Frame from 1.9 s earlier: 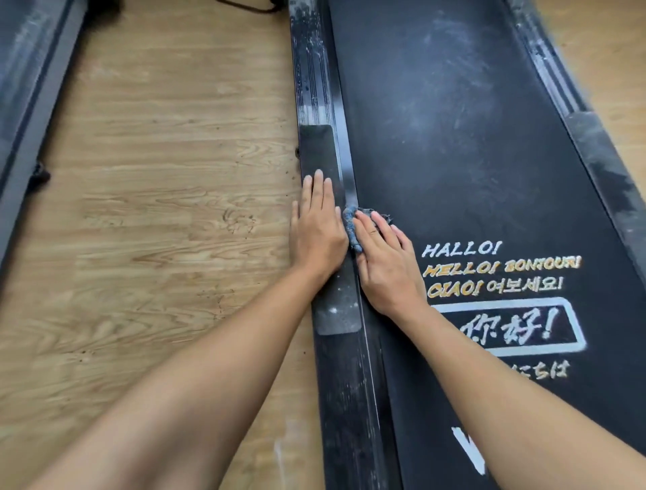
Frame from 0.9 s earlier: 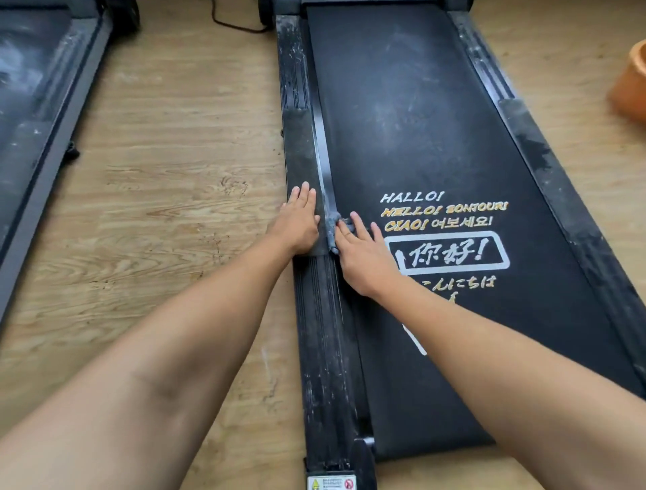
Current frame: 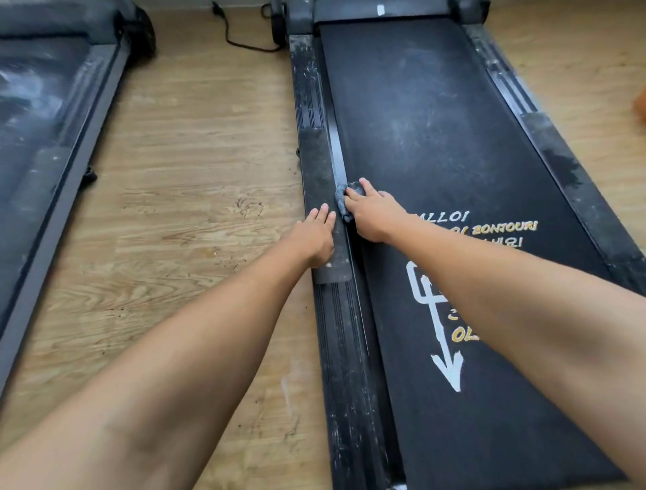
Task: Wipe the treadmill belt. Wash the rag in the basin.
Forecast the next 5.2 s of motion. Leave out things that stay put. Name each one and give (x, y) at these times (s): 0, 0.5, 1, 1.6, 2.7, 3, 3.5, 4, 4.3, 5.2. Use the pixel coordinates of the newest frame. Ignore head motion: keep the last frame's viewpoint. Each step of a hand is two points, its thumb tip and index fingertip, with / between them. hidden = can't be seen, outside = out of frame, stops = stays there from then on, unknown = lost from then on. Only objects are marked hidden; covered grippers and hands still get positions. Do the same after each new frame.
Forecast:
blue-gray rag: (346, 199) (396, 453) (580, 419) hidden hidden hidden hidden hidden hidden hidden
left hand: (320, 236)/(329, 205) (331, 251)/(329, 216) (408, 299)/(449, 238) unknown
right hand: (361, 216)/(346, 195) outside/(412, 476) (624, 442)/(631, 444) unknown

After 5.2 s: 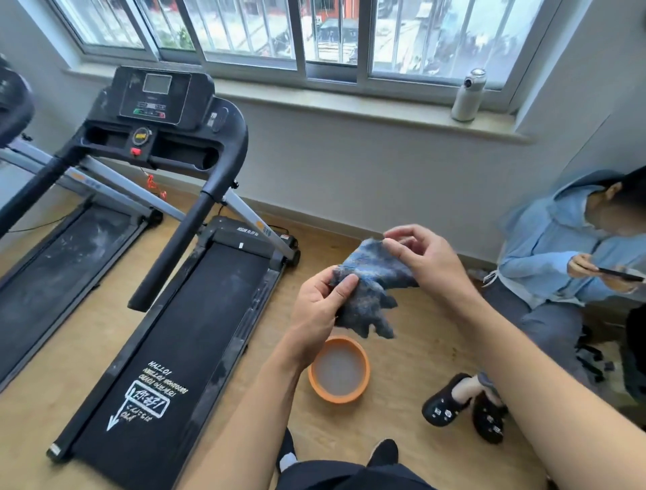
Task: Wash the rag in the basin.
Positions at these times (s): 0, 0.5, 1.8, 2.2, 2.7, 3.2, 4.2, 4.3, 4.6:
blue-gray rag: (369, 286) (347, 316) (356, 332) (350, 320) (350, 327) (322, 336) (339, 366) (339, 363) (334, 359)
left hand: (354, 278)/(361, 278) (336, 294)/(336, 282) (341, 289)/(339, 308) (329, 300)/(316, 310) (331, 292)/(341, 301) (321, 319)/(323, 324) (333, 359)/(334, 362) (332, 361)/(334, 364) (330, 356)/(334, 360)
right hand: (386, 238)/(387, 238) (367, 302)/(352, 299) (364, 329)/(372, 325) (373, 304)/(387, 307) (376, 301)/(365, 298) (321, 325)/(330, 319) (341, 359)/(341, 357) (342, 362)/(341, 361) (332, 349)/(336, 355)

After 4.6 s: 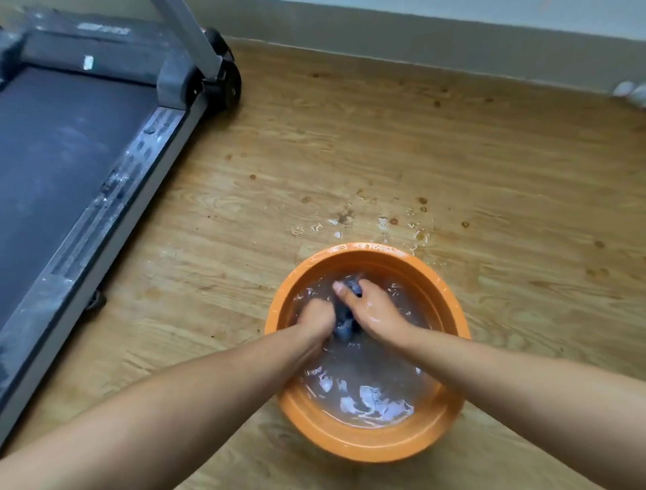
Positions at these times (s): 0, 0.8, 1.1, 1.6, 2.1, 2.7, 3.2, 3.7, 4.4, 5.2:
blue-gray rag: (345, 312) (343, 319) (346, 317) (354, 334) (351, 315) (350, 320) (357, 337) (353, 325) (346, 316) (360, 338)
left hand: (331, 305)/(342, 316) (343, 322)/(336, 325) (336, 303)/(327, 297) (338, 295)/(351, 312) (338, 302)/(337, 295) (323, 300)/(331, 316) (346, 301)/(356, 315) (330, 316)/(323, 314) (330, 322)/(327, 311) (348, 306)/(336, 309)
right hand: (336, 286)/(350, 301) (342, 319)/(353, 313) (366, 307)/(362, 307) (346, 294)/(347, 297) (350, 288)/(354, 304) (362, 284)/(363, 304) (347, 297)/(346, 289) (363, 306)/(362, 313) (341, 288)/(355, 298) (370, 308)/(366, 311)

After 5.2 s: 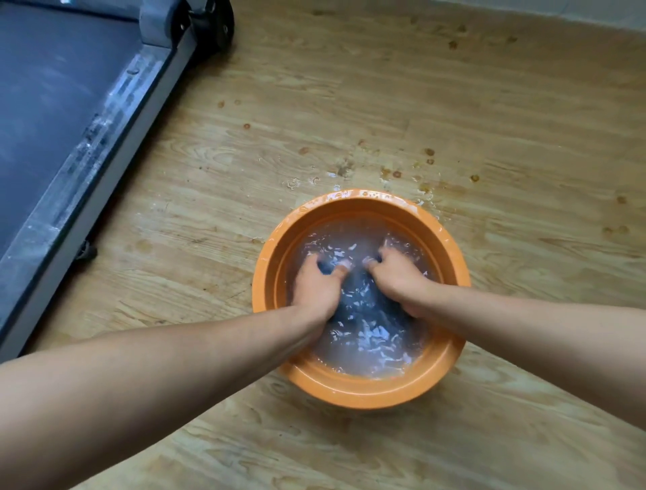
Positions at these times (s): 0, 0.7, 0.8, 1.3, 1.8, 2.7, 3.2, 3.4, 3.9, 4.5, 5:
blue-gray rag: (355, 293) (342, 307) (344, 303) (345, 271) (345, 286) (348, 285) (357, 291) (359, 268) (340, 253) (353, 270) (347, 264)
left hand: (343, 260)/(331, 263) (340, 264)/(350, 272) (338, 266)/(352, 277) (333, 260)/(332, 264) (324, 242)/(336, 262) (336, 237)/(353, 253) (335, 238)/(352, 260) (342, 235)/(350, 244) (326, 254)/(338, 248) (330, 307)/(320, 286) (352, 262)/(348, 249)
right hand: (367, 263)/(363, 266) (329, 245)/(329, 261) (336, 250)/(341, 266) (352, 221)/(355, 239) (338, 259)/(343, 281) (337, 243)/(351, 276) (340, 240)/(349, 260) (357, 242)/(354, 254) (337, 247)/(347, 252) (378, 239)/(364, 238) (349, 232)/(348, 220)

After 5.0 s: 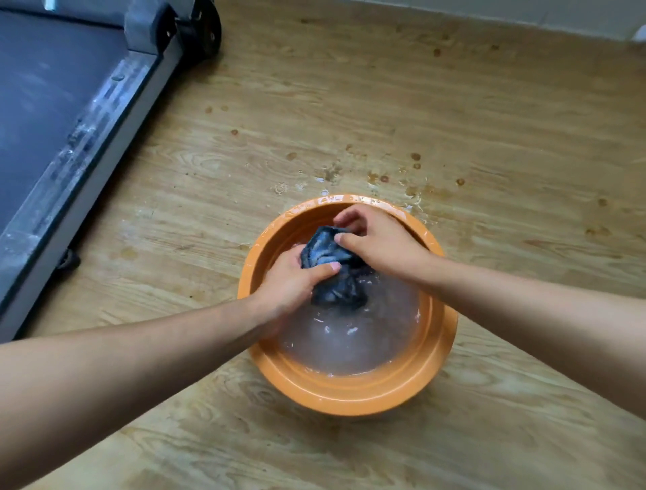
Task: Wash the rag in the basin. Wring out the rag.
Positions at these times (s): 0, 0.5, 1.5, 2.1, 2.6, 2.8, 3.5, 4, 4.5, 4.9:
blue-gray rag: (334, 268) (335, 282) (343, 280) (343, 257) (328, 267) (323, 261) (337, 271) hidden hidden hidden
left hand: (339, 266)/(335, 253) (314, 258)/(311, 263) (315, 290)/(283, 284) (304, 238)/(293, 237) (333, 218)/(329, 238) (319, 245)/(338, 233) (321, 259)/(330, 248) (301, 282)/(312, 258) (309, 281)/(317, 247) (159, 249)/(209, 195)
right hand: (335, 236)/(334, 224) (361, 283)/(365, 275) (362, 273)/(365, 234) (362, 238)/(380, 238) (346, 198)/(337, 228) (353, 224)/(350, 240) (316, 224)/(314, 258) (323, 224)/(333, 253) (336, 237)/(345, 274) (332, 92)/(343, 156)

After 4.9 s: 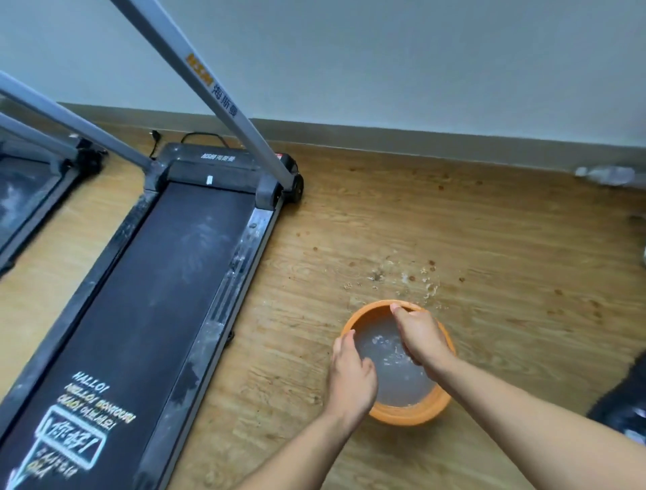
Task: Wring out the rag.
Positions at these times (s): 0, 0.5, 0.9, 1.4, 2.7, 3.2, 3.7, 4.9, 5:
left hand: (363, 362)/(356, 335) (336, 393)/(313, 302) unknown
right hand: (393, 304)/(400, 332) (372, 342)/(381, 354) unknown

